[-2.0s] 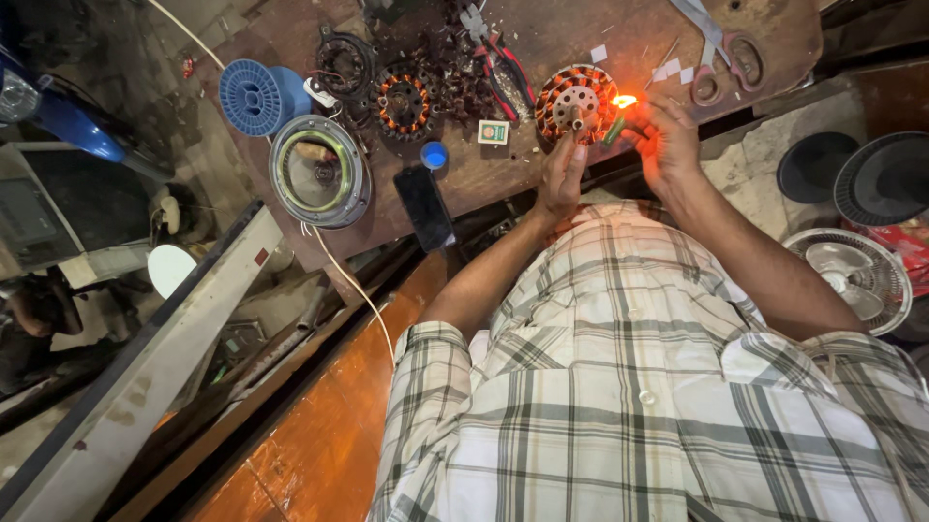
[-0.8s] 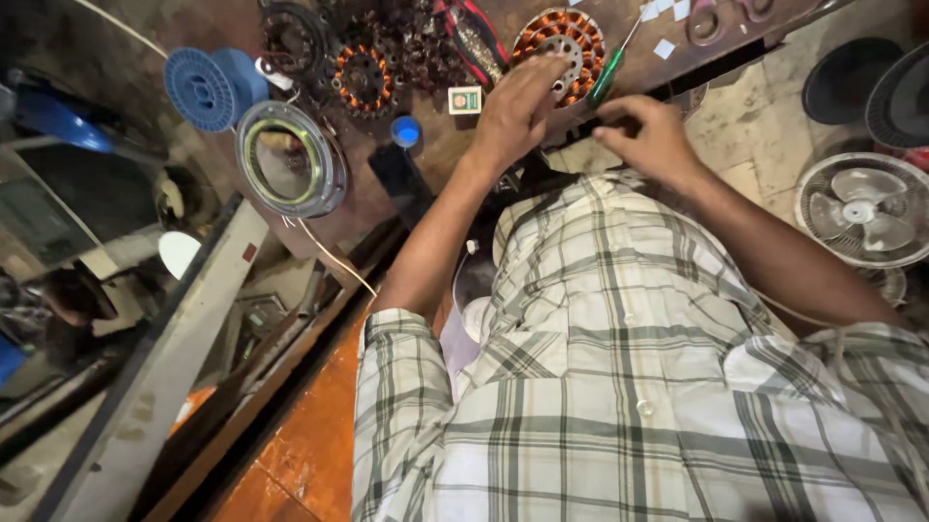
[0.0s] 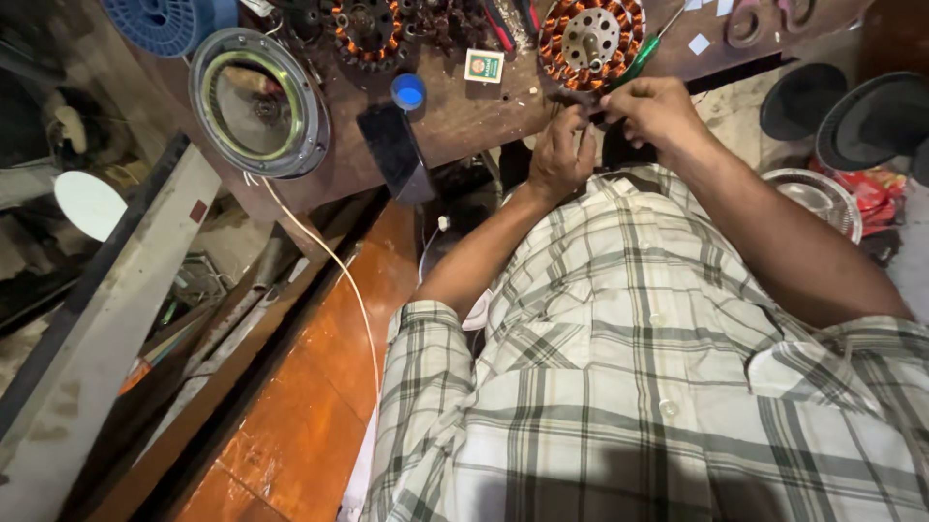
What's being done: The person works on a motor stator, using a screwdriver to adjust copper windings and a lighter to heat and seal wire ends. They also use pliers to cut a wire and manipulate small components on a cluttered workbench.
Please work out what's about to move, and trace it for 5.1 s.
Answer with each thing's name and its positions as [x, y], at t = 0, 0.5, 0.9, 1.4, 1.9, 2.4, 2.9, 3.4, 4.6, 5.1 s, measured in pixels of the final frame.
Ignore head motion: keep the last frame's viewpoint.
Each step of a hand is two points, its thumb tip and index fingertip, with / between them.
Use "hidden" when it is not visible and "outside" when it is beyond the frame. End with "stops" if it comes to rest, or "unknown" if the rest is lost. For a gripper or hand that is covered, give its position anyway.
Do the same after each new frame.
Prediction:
copper-wound motor stator with steel shaft: [591, 36] [591, 36] [591, 36] [591, 36] [591, 36] [591, 36] [591, 36] [591, 36] [591, 36] [595, 80]
left hand: [595, 124]/[583, 103] [604, 119]/[599, 91] [608, 110]/[617, 88] [605, 103]/[617, 82] [613, 102]/[623, 82] [610, 103]/[623, 83] [613, 103]/[617, 79] [618, 108]/[616, 88] [593, 143]/[592, 128] [503, 91]/[586, 63]
right hand: [608, 101]/[610, 109] [640, 119]/[648, 101] [627, 108]/[629, 98] [627, 99]/[630, 96] [623, 107]/[630, 102] [625, 107]/[630, 104] [718, 64]/[731, 42] [771, 39]/[788, 17] [719, 59]/[733, 17] [647, 58]/[643, 30]

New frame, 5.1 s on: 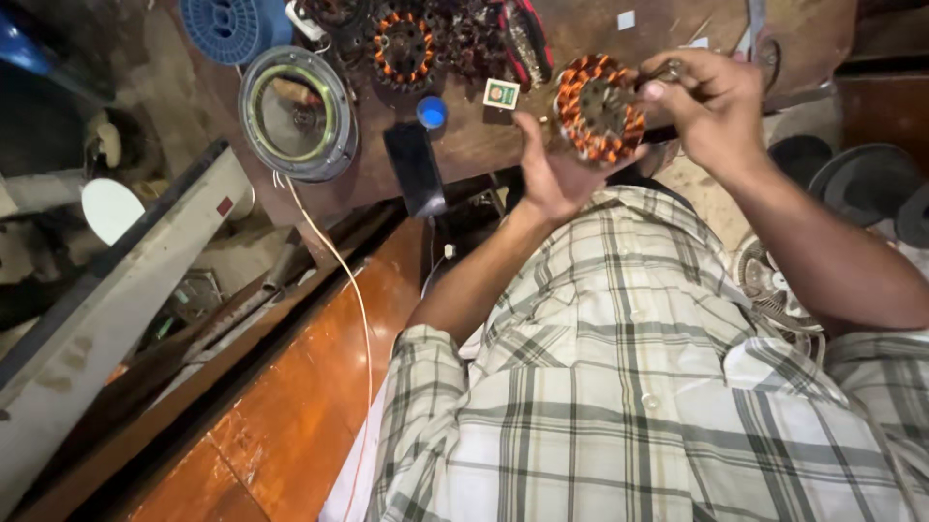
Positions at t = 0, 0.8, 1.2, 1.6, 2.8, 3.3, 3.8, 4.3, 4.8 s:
copper-wound motor stator with steel shaft: [599, 109] [577, 165] [588, 173] [591, 168] [515, 152] [561, 196] [603, 228] [537, 240] [497, 209]
large black plastic spool: [883, 196] [883, 196] [883, 196] [883, 196] [883, 196] [919, 190] outside outside outside
left hand: [516, 116]/[592, 97] [534, 247]/[603, 23] [524, 251]/[587, 28] [522, 246]/[591, 29] [465, 110]/[539, 90] [545, 146]/[591, 146] [560, 197]/[623, 171] [485, 229]/[538, 190] [438, 194]/[508, 155]
right hand: [646, 90]/[643, 66] [645, 226]/[664, 204] [687, 229]/[670, 212] [676, 191]/[654, 216] [770, 134]/[727, 138] outside outside outside outside

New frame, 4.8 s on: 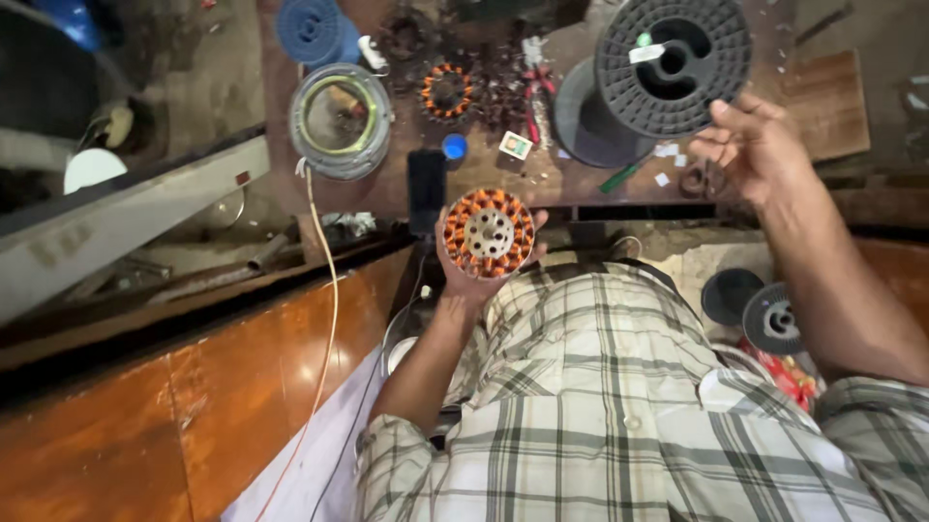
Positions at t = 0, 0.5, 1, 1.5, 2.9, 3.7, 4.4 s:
copper-wound motor stator with steel shaft: [488, 233] [674, 160] [768, 61] [676, 72] [661, 74] stops
large black plastic spool: [646, 84] [662, 74] [663, 61] [648, 86] [640, 100] stops
scissors with reddish handles: [703, 174] [703, 174] [703, 174] [703, 174] hidden hidden [659, 188]
left hand: [441, 206]/[508, 188] [602, 139]/[652, 119] [654, 107]/[642, 100] [620, 144]/[615, 140] [643, 146]/[670, 118] [650, 150]/[666, 127] [657, 148]/[666, 133]
right hand: [711, 104]/[704, 94] [704, 159]/[705, 140] [843, 32]/[843, 19] [705, 63]/[708, 55] [693, 151]/[705, 141] [694, 187]/[724, 149] [631, 243]/[684, 171]

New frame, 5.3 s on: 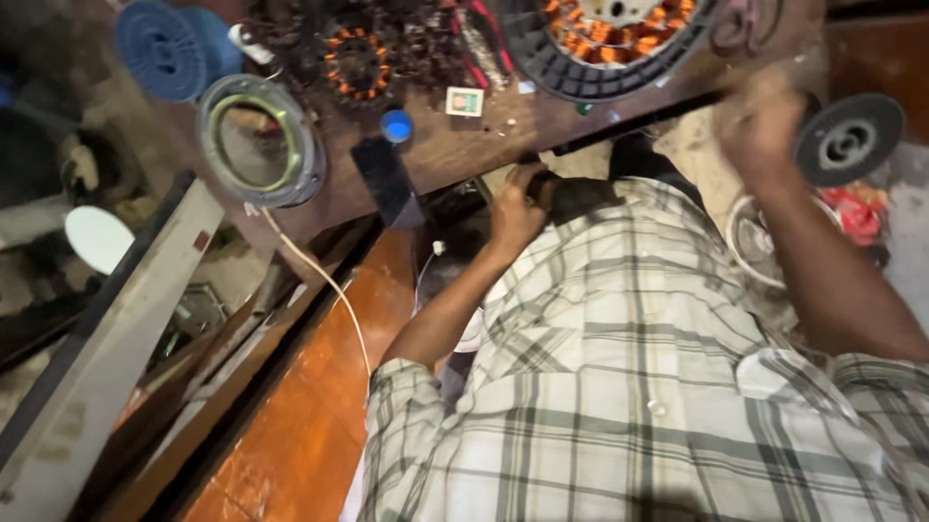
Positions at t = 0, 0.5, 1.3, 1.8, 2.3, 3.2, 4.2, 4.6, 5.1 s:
scissors with reddish handles: [745, 20] [745, 20] [664, 193] [656, 188] [739, 33] outside stops
thin cream insulation sleeve: hidden hidden [638, 130] [641, 146] [633, 176] [710, 48] [707, 68] [699, 69] [719, 58]
left hand: [552, 184]/[547, 165] [653, 150]/[659, 122] [630, 124]/[620, 113] [631, 154]/[622, 146] [634, 174]/[624, 157] [630, 81]/[647, 47] [644, 85]/[655, 49] [647, 81]/[649, 48] [647, 87]/[660, 48]
right hand: [729, 98]/[719, 77] [715, 83]/[726, 52] [686, 226]/[653, 192] [677, 227]/[642, 184] [712, 113]/[739, 46] [707, 54]/[714, 39] [703, 70]/[721, 59] [691, 73]/[705, 71] [718, 60]/[736, 55]

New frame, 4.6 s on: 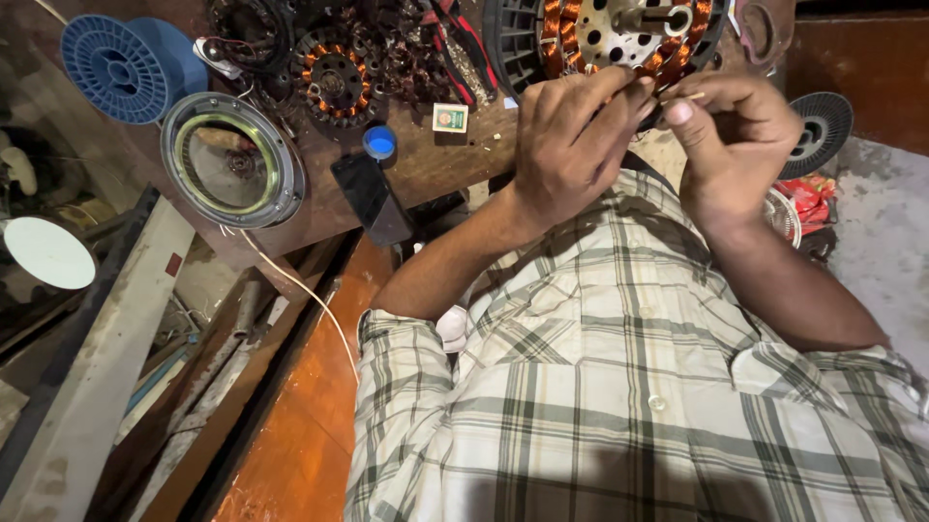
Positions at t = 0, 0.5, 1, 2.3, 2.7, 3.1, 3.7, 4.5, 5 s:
thin cream insulation sleeve: [687, 97] [706, 88] [694, 94] [668, 88] [646, 86] [643, 78] [642, 65] [649, 52] [648, 57]
left hand: [637, 108]/[641, 80] [638, 115]/[652, 82] [639, 113]/[651, 81] [625, 106]/[634, 79] [619, 112]/[630, 82] [629, 100]/[628, 70] [634, 87]/[628, 60] [640, 102]/[632, 60] [637, 99]/[625, 66]
right hand: [679, 101]/[691, 99] [705, 91]/[722, 85] [690, 97]/[708, 87] [669, 92]/[674, 88] [655, 97]/[657, 70] [647, 84]/[654, 66] [667, 82]/[662, 69] [679, 56]/[684, 49] [682, 71]/[687, 63]

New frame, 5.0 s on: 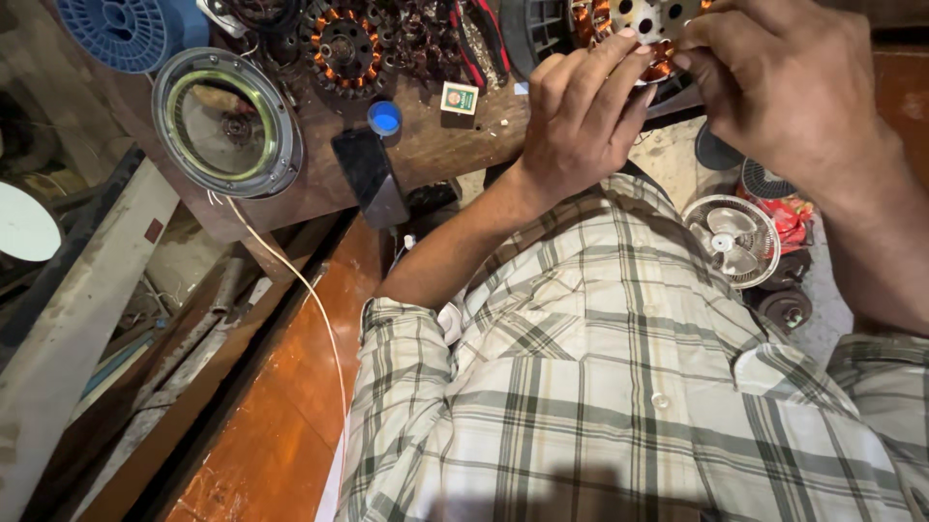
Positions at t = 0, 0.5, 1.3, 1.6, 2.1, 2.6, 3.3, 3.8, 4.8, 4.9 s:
left hand: [652, 89]/[646, 51] [649, 91]/[645, 53] [653, 82]/[643, 25] [653, 84]/[643, 33] [652, 92]/[639, 47] [648, 91]/[610, 54] [645, 96]/[617, 48] [640, 100]/[619, 58] [660, 19]/outside [658, 18]/outside
right hand: [701, 61]/[708, 51] [702, 62]/[705, 55] [687, 51]/[685, 30] [689, 54]/[690, 35] [686, 65]/[690, 42] [671, 72]/[680, 41] [687, 45]/[684, 40] [670, 93]/[688, 40] [733, 80]/[759, 47] [708, 96]/[730, 63]

